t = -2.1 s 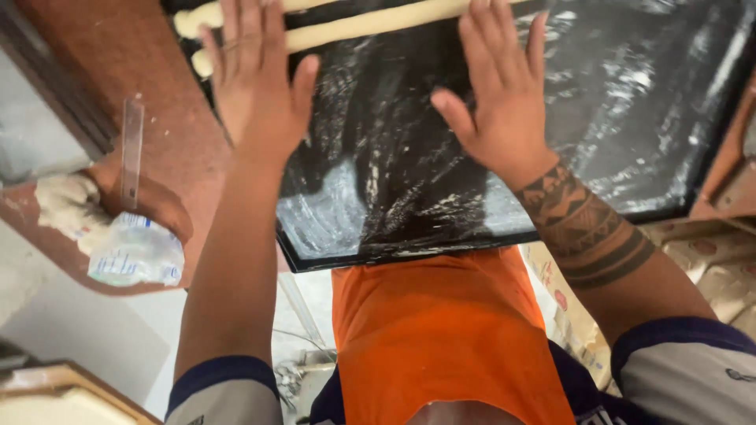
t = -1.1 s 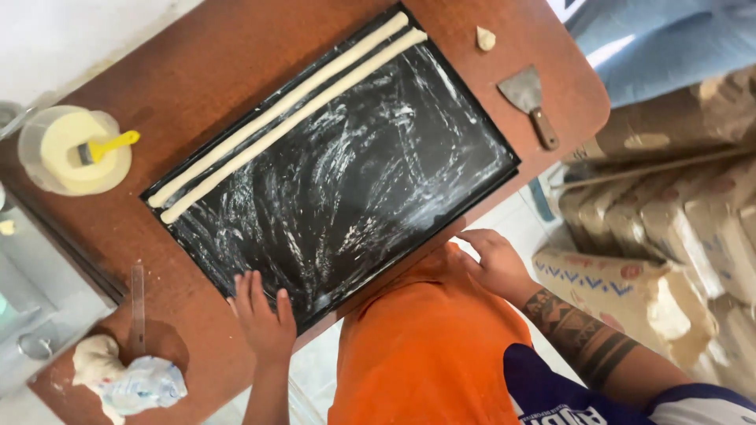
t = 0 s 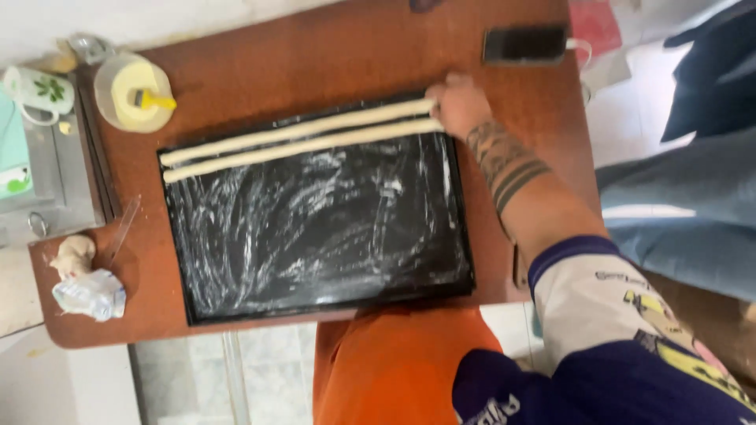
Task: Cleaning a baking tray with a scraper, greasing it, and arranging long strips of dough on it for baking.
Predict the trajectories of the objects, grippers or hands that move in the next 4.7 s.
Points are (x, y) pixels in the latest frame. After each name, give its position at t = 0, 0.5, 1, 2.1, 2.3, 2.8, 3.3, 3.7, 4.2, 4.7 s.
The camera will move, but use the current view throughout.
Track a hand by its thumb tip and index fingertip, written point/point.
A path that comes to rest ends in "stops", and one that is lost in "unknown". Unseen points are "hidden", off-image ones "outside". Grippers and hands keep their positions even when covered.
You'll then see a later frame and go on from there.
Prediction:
right hand: (435, 107)/(430, 96) (440, 103)/(439, 98) (440, 116)/(443, 103) (446, 177)/(456, 163) (490, 290)/(499, 282) outside outside outside outside outside

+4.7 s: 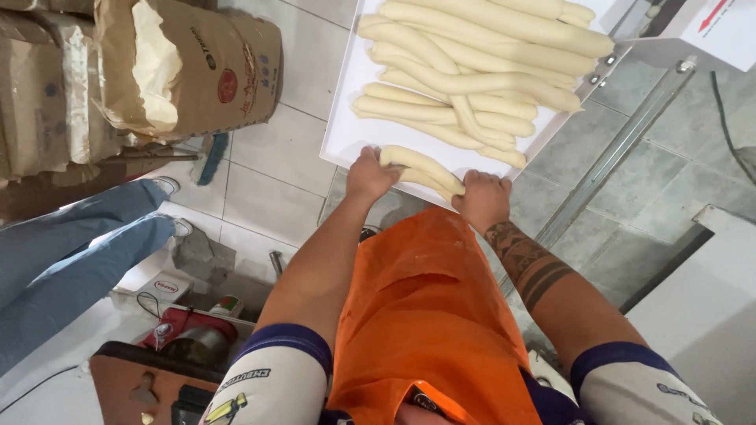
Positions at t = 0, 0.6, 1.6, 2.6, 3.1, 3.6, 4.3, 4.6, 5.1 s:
smooth dough strip: (425, 165) (426, 165) (296, 366) outside outside outside outside outside outside
short creased dough strip: (423, 181) (424, 180) (323, 351) outside (250, 422) outside (292, 412) outside outside
left hand: (397, 171)/(378, 153) (410, 183)/(400, 170) outside outside outside outside outside outside outside
right hand: (457, 199)/(471, 188) (456, 199)/(467, 184) (329, 311)/(322, 300) outside outside outside outside outside outside

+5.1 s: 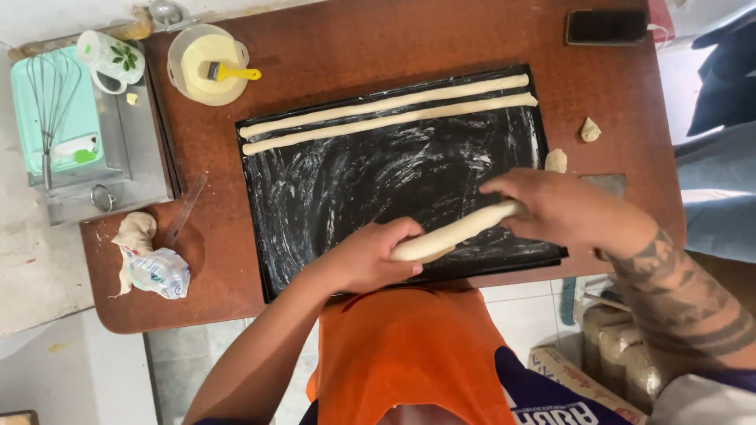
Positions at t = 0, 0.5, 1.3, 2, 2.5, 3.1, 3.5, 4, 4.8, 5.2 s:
smooth dough strip: (463, 228) (369, 241) (390, 215) (388, 210) (389, 204) (393, 203) (391, 197) (382, 173) (393, 207) (399, 195)
left hand: (416, 271)/(420, 249) (371, 262)/(373, 241) (311, 238)/(320, 226) (311, 227)/(314, 214) (410, 232)/(408, 193) (365, 230)/(355, 195) (321, 236)/(306, 204) (296, 198)/(279, 170) (293, 235)/(277, 209) (396, 216)/(387, 182)
right hand: (508, 228)/(481, 194) (463, 238)/(461, 215) (462, 213)/(460, 194) (473, 202)/(468, 186) (400, 232)/(406, 191) (433, 213)/(440, 174) (465, 201)/(479, 165) (478, 160)/(495, 115) (489, 225)/(503, 193) (400, 209)/(411, 170)

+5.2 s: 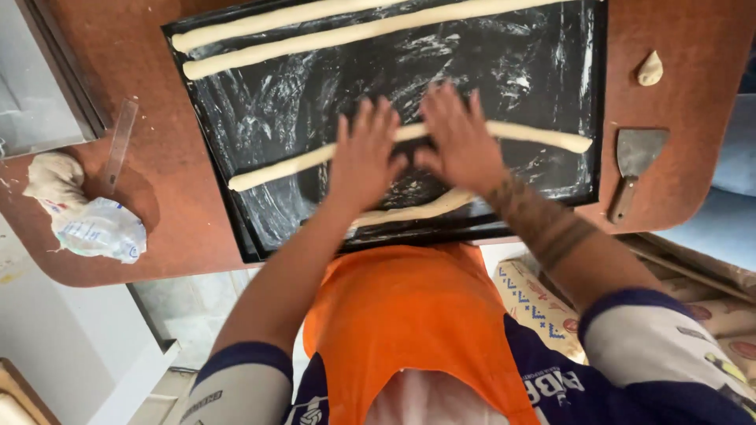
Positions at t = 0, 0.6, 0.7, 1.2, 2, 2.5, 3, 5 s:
smooth dough strip: (411, 132) (407, 135) (407, 118) (401, 128) (405, 126) (392, 139) (373, 142) (364, 128)
left hand: (406, 159)/(394, 113) (297, 156)/(280, 114) (289, 154)/(264, 111) (267, 135)/(235, 93) (295, 168)/(272, 126) (315, 170)/(285, 131) (281, 157)/(244, 111) (291, 175)/(270, 123)
right hand: (414, 153)/(427, 97) (498, 95)/(520, 46) (505, 83)/(535, 36) (532, 58)/(568, 12) (519, 93)/(550, 52) (299, 167)/(305, 112) (325, 133)/(343, 85) (324, 144)/(329, 137)

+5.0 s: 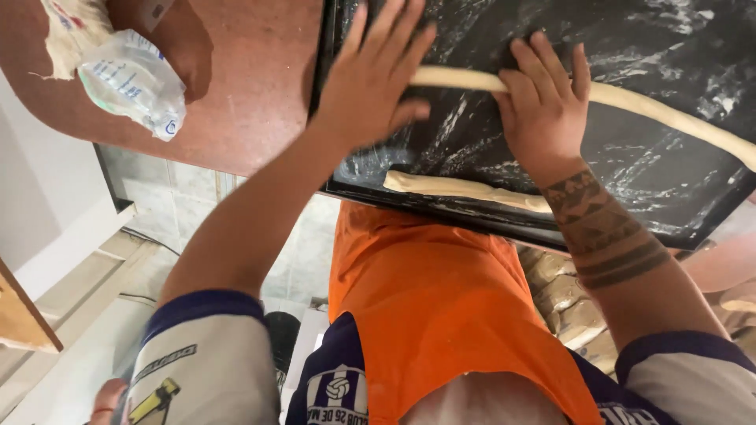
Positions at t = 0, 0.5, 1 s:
smooth dough strip: (567, 89) (570, 122) (571, 103)
right hand: (495, 84)/(501, 78) (534, 120)/(540, 103) (543, 106)/(548, 74)

